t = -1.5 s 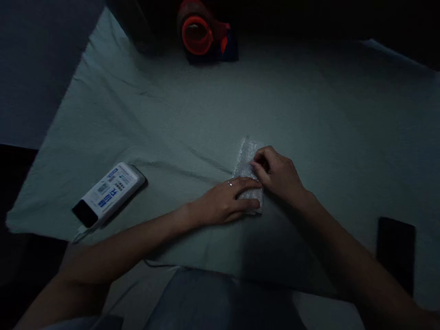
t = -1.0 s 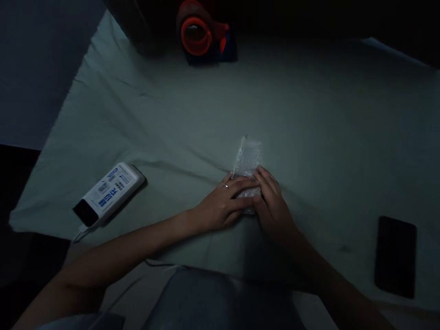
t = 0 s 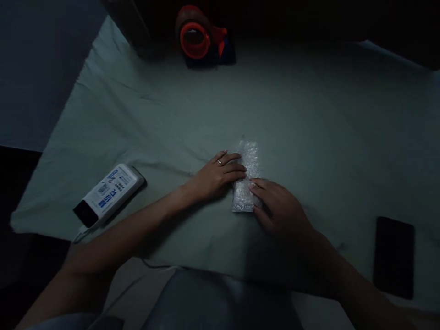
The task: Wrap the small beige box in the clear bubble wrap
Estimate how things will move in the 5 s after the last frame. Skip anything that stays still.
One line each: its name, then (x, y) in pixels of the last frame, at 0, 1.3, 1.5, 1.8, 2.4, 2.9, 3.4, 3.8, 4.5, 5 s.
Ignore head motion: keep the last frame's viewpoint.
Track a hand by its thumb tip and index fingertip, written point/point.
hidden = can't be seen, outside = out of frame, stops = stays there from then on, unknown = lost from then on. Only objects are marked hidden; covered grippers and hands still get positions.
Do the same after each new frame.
clear bubble wrap sheet: (246, 178) (249, 170) (252, 170) (249, 183) (247, 194) (244, 195) (249, 187) (250, 188) (246, 203) (252, 174)
small beige box: hidden (251, 181) (256, 174) (250, 180) (247, 191) (245, 195) (249, 191) (251, 192) (245, 202) (250, 184)
left hand: (231, 177)/(247, 177) (250, 157)/(248, 152) (251, 158)/(253, 163) (253, 190)/(251, 169) (253, 202)/(252, 182) (250, 191)/(245, 175) (246, 215)/(250, 171) (229, 201)/(235, 170) (248, 212)/(249, 198) (244, 197)/(247, 152)
right hand: (256, 203)/(249, 189) (245, 191)/(248, 168) (248, 186)/(257, 168) (268, 174)/(266, 151) (258, 185)/(251, 189) (254, 207)/(244, 188) (253, 204)/(259, 163) (259, 211)/(270, 166) (263, 205)/(253, 200) (263, 146)/(262, 149)

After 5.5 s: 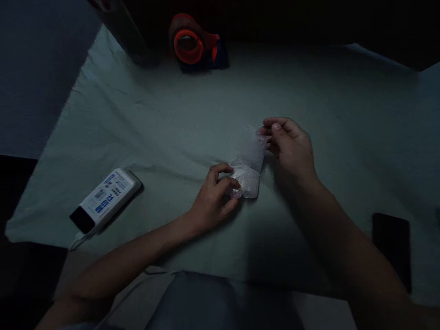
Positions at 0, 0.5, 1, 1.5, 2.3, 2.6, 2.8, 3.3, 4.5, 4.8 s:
clear bubble wrap sheet: (249, 167) (245, 167) (247, 163) (249, 174) (244, 175) (243, 175) (244, 175) (242, 166) (245, 161) (245, 160)
small beige box: (244, 182) (246, 181) (246, 181) (246, 181) (299, 174) (302, 179) (305, 176) (245, 177) stops
left hand: (234, 194)/(238, 186) (216, 182)/(222, 162) (219, 179)/(229, 163) (231, 223)/(236, 220) (248, 237)/(261, 221) (248, 236)/(261, 222) (249, 231)/(260, 222) (251, 232)/(261, 222) (231, 174)/(228, 173) (233, 167)/(226, 169)
right hand: (274, 124)/(267, 125) (268, 173)/(266, 159) (285, 179)/(272, 162) (287, 206)/(280, 211) (300, 186)/(310, 162) (302, 191)/(311, 168) (306, 186)/(312, 168) (250, 186)/(245, 174) (275, 179)/(272, 185) (268, 172)/(266, 163)

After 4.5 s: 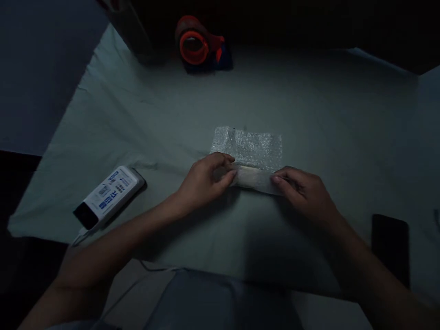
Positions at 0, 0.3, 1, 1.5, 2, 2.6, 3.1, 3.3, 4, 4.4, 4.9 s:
clear bubble wrap sheet: (247, 160) (246, 159) (248, 163) (244, 166) (245, 165) (253, 166) (259, 167) (260, 167) (250, 154) (249, 170) (261, 171)
small beige box: (250, 177) (250, 177) (246, 184) (244, 184) (241, 183) (240, 190) hidden hidden hidden hidden hidden
left hand: (233, 173)/(231, 172) (235, 166)/(228, 168) (235, 174)/(231, 175) (211, 166)/(204, 168) (216, 157)/(214, 160) (238, 179)/(230, 184) (245, 194)/(253, 189) (241, 194)/(252, 186) (251, 200)/(255, 191) (258, 196)/(254, 196) (259, 198)/(258, 194)
right hand: (276, 178)/(273, 184) (269, 171)/(267, 162) (250, 196)/(251, 188) (247, 196)/(244, 187) (244, 193)/(235, 182) (246, 198)/(239, 187) (261, 202)/(249, 195) (264, 196)/(251, 188) (244, 160)/(244, 137) (250, 159)/(244, 142) (288, 191)/(289, 180)

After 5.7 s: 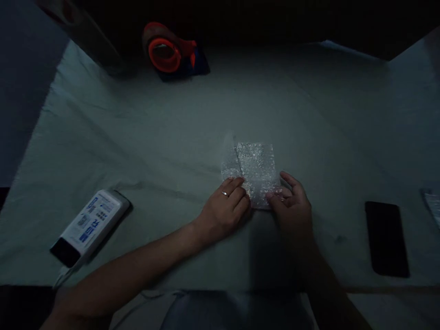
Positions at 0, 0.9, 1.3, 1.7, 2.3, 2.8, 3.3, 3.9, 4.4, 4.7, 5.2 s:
clear bubble wrap sheet: (252, 172) (240, 170) (239, 171) (239, 175) (238, 173) (238, 180) (237, 174) (236, 171) (232, 166) (234, 166) (237, 173)
left hand: (252, 204)/(250, 200) (233, 209)/(241, 201) (242, 208)/(247, 204) (238, 207)/(242, 205) (233, 205)/(240, 209) (234, 205)/(240, 206) (232, 203)/(240, 204) (224, 180)/(237, 175) (218, 152)/(216, 148) (231, 154)/(223, 150) (237, 158)/(237, 152)
right hand: (267, 192)/(280, 174) (250, 206)/(250, 179) (256, 192)/(252, 172) (273, 172)/(260, 156) (244, 150)/(237, 155) (233, 155)/(225, 143) (247, 212)/(245, 198) (248, 195)/(236, 184) (244, 173)/(236, 169) (243, 179)/(234, 172) (247, 187)/(237, 168)

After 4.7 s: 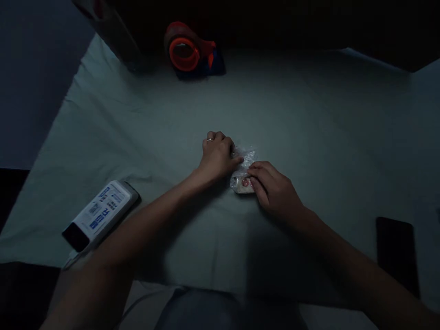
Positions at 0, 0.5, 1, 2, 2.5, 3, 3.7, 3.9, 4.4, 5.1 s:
clear bubble wrap sheet: (244, 169) (247, 176) (245, 190) (247, 199) (252, 194) (243, 199) (247, 179) (248, 177) (246, 179) (243, 172)
small beige box: (245, 184) (248, 183) (245, 190) (247, 200) (253, 199) (246, 204) (244, 191) (245, 188) stops
left hand: (241, 157)/(233, 151) (248, 161)/(249, 155) (249, 201)/(245, 172) (249, 216)/(248, 180) (244, 200)/(242, 178) (245, 203)/(240, 189) (245, 213)/(233, 165) (241, 206)/(239, 173) (208, 196)/(222, 173) (221, 168)/(220, 149)
right hand: (253, 182)/(244, 175) (255, 190)/(248, 171) (258, 188)/(261, 166) (257, 222)/(261, 167) (252, 212)/(270, 167) (261, 204)/(250, 200) (267, 147)/(264, 146) (272, 160)/(271, 149) (283, 188)/(271, 173) (264, 170)/(266, 153)

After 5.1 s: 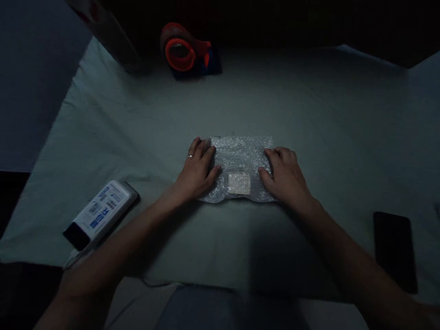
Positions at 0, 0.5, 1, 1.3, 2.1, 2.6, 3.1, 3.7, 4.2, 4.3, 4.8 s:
clear bubble wrap sheet: (240, 170) (237, 171) (234, 180) (232, 179) (238, 181) (229, 179) (230, 178) (239, 168) (240, 167) (234, 166) (234, 168)
small beige box: (239, 183) (239, 183) (239, 183) (239, 184) (298, 184) (240, 186) stops
left hand: (218, 166)/(217, 148) (219, 211)/(218, 212) (239, 239)/(243, 235) (246, 235)/(251, 230) (245, 241)/(260, 234) (248, 240)/(262, 233) (244, 238)/(256, 228) (225, 189)/(225, 190) (229, 179)/(223, 181) (230, 177)/(224, 180) (210, 176)/(202, 177)
right hand: (261, 167)/(263, 151) (278, 211)/(278, 212) (262, 200)/(256, 187) (242, 193)/(240, 187) (302, 193)/(308, 189) (247, 194)/(246, 192) (251, 202)/(254, 189) (265, 191)/(263, 198) (260, 186)/(258, 181) (250, 198)/(249, 191) (242, 200)/(240, 192)

